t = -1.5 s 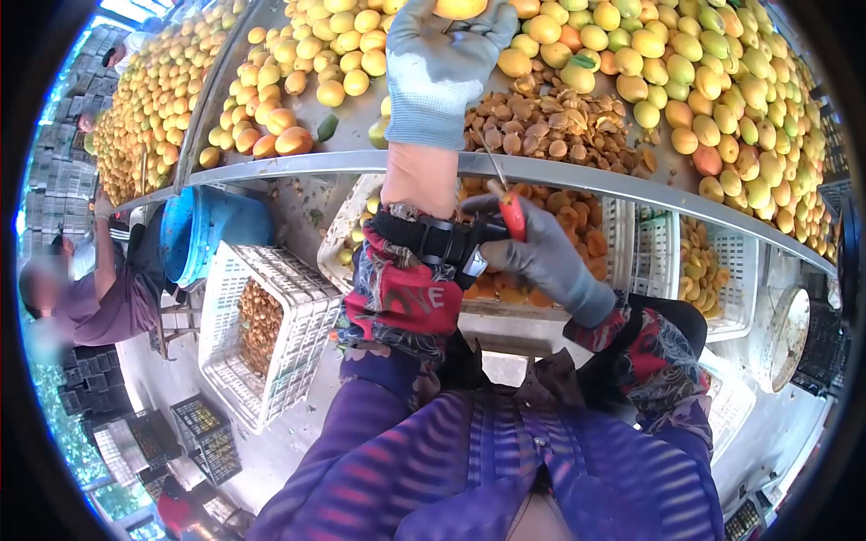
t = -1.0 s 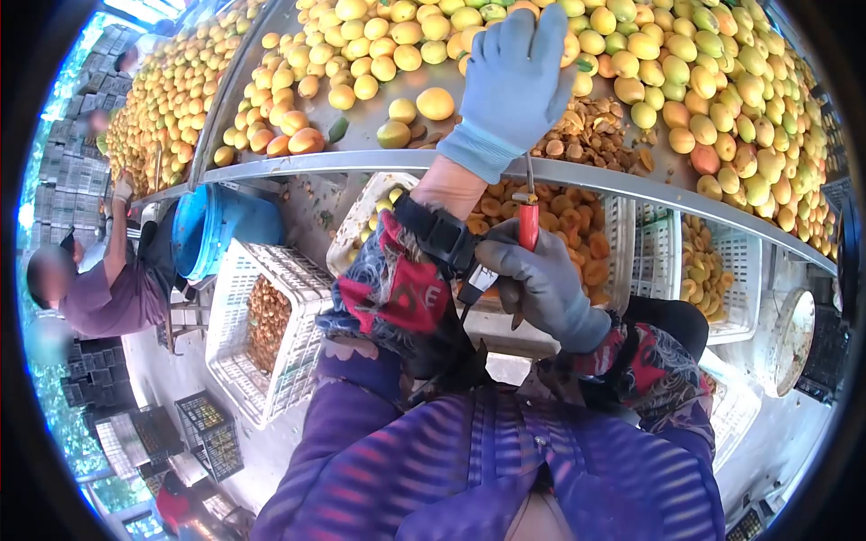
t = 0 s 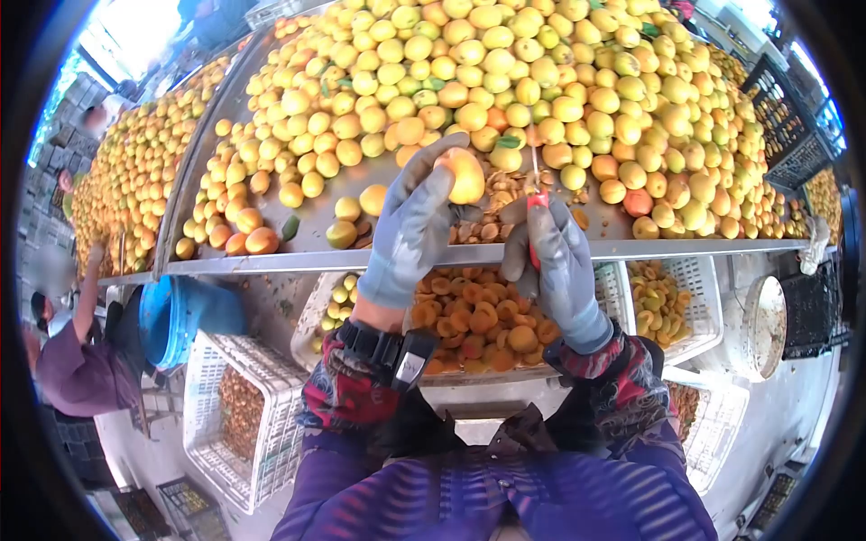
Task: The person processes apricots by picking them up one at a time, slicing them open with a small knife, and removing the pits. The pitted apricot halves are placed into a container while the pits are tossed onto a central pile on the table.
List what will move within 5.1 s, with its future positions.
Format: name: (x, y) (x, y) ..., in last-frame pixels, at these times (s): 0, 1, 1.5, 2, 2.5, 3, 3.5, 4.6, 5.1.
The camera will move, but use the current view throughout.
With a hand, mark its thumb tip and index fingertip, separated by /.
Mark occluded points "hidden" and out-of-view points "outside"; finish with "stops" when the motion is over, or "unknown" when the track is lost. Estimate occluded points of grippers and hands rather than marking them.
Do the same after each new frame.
small red-handled knife: (537, 197) (493, 210) (499, 212) (491, 219) (487, 220) (492, 218) (491, 220) (545, 188) (544, 186)
orange apricot: (460, 176) (467, 182) (484, 183) (457, 183) (459, 185) (466, 187) (463, 192) (475, 185) (510, 216)
left hand: (438, 166)/(457, 140) (477, 195)/(473, 152) (465, 188)/(493, 171) (476, 205)/(451, 147) (457, 191)/(461, 155) (479, 205)/(465, 158) (472, 200)/(462, 155) (479, 206)/(466, 154) (517, 221)/(510, 187)
right hand: (542, 209)/(507, 228) (508, 228)/(482, 252) (507, 234)/(490, 236) (501, 238)/(486, 257) (500, 235)/(484, 256) (509, 241)/(499, 251) (497, 239)/(494, 256) (537, 215)/(515, 208) (524, 208)/(519, 202)

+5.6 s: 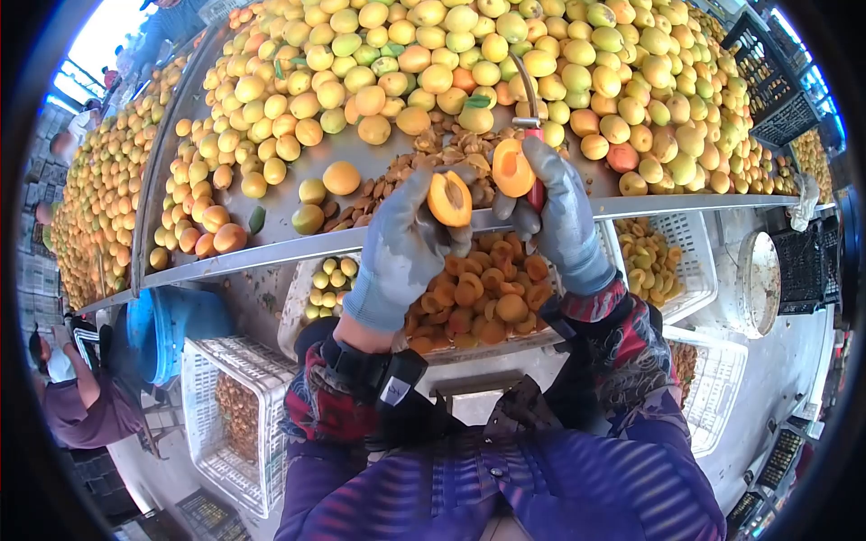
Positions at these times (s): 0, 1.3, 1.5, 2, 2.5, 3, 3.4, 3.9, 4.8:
small red-handled knife: (533, 133) (494, 153) (490, 174) (479, 176) (518, 136) (519, 142) (473, 178) (462, 183) (459, 189)
orange apricot: (451, 199) (463, 181) (474, 207) (475, 215) hidden hidden hidden hidden hidden
yellow apricot: (341, 177) (341, 177) (341, 177) (341, 177) (341, 177) (360, 138) (414, 153) (424, 153) (426, 154)
left hand: (412, 170)/(457, 176) (445, 162)/(476, 179) (458, 171)/(484, 188) (465, 182)/(485, 195) (458, 220)/(439, 167) (369, 167)/(360, 122) (418, 186)/(399, 110) (418, 169)/(411, 119) (415, 162)/(418, 123)
right hand: (543, 141)/(509, 176) (494, 184)/(499, 165) (486, 207)/(490, 172) (482, 203)/(489, 181) (509, 163)/(527, 163) (518, 157)/(507, 168) (489, 196)/(468, 220) (488, 208)/(454, 213) (475, 206)/(453, 234)

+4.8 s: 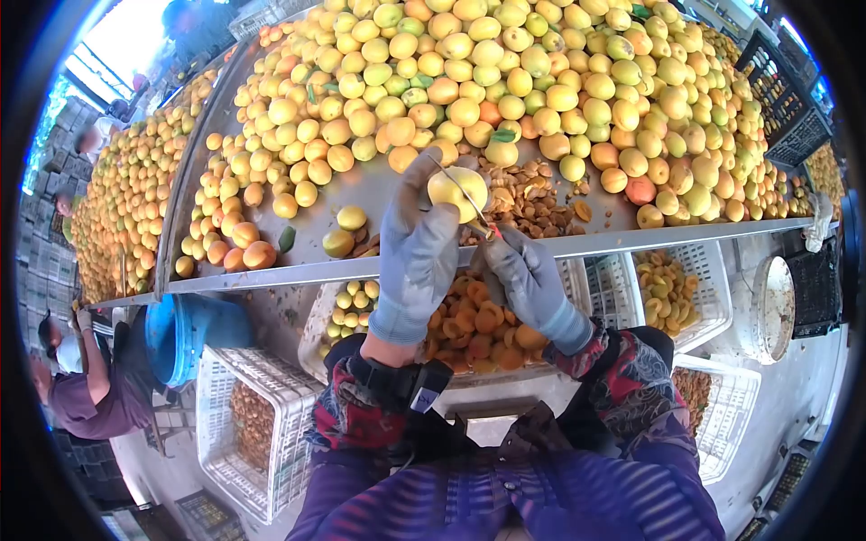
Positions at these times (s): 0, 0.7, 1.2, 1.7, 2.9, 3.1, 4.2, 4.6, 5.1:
small red-handled knife: (486, 225) (486, 227) (486, 225) (489, 225) (480, 247) (515, 207) (522, 209) (515, 235) (525, 244)
yellow apricot: (457, 193) (461, 193) (459, 192) (461, 192) (451, 185) (458, 192) (505, 235) (498, 270) (506, 267)
left hand: (447, 201)/(450, 162) (455, 211)/(468, 174) (451, 207)/(466, 174) (452, 207)/(466, 176) (440, 197)/(437, 164) (454, 199)/(455, 160) (487, 220)/(497, 210) (480, 237)/(495, 228) (498, 248)/(510, 251)
right hand: (500, 242)/(478, 267) (493, 244)/(484, 248) (498, 244)/(486, 249) (497, 245)/(491, 255) (499, 252)/(480, 267) (537, 223)/(496, 245) (498, 245)/(500, 223) (495, 260)/(507, 238) (500, 277)/(509, 239)

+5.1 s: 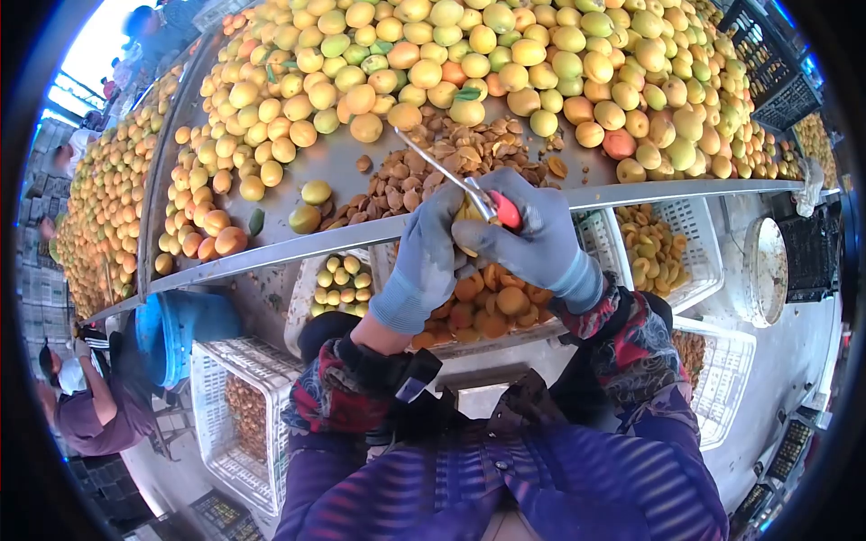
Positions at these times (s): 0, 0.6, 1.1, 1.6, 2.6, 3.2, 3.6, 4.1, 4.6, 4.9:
small red-handled knife: (487, 200) (521, 146) (642, 113) (597, 118) (565, 127) (568, 116) (588, 113) (552, 111) (495, 123) (523, 122)
yellow apricot: (470, 227) (487, 187) (497, 209) (494, 205) (499, 202) (495, 207) (491, 189) (444, 171) (467, 198) (499, 234)
left hand: (459, 206)/(475, 210) (484, 208)/(478, 163) (507, 219)/(505, 170) (502, 229)/(503, 181) (509, 223)/(510, 163) (509, 231)/(492, 154) (497, 191)/(494, 159) (439, 156)/(458, 165) (452, 156)/(465, 156) (513, 236)/(501, 179)
right hand: (462, 237)/(470, 196) (511, 172)/(486, 177) (616, 121)/(578, 136) (572, 123)/(543, 115) (583, 113)/(543, 135) (589, 108)/(543, 133) (612, 104)/(570, 119) (562, 106)/(520, 127) (477, 133)/(472, 142) (508, 138)/(501, 139)

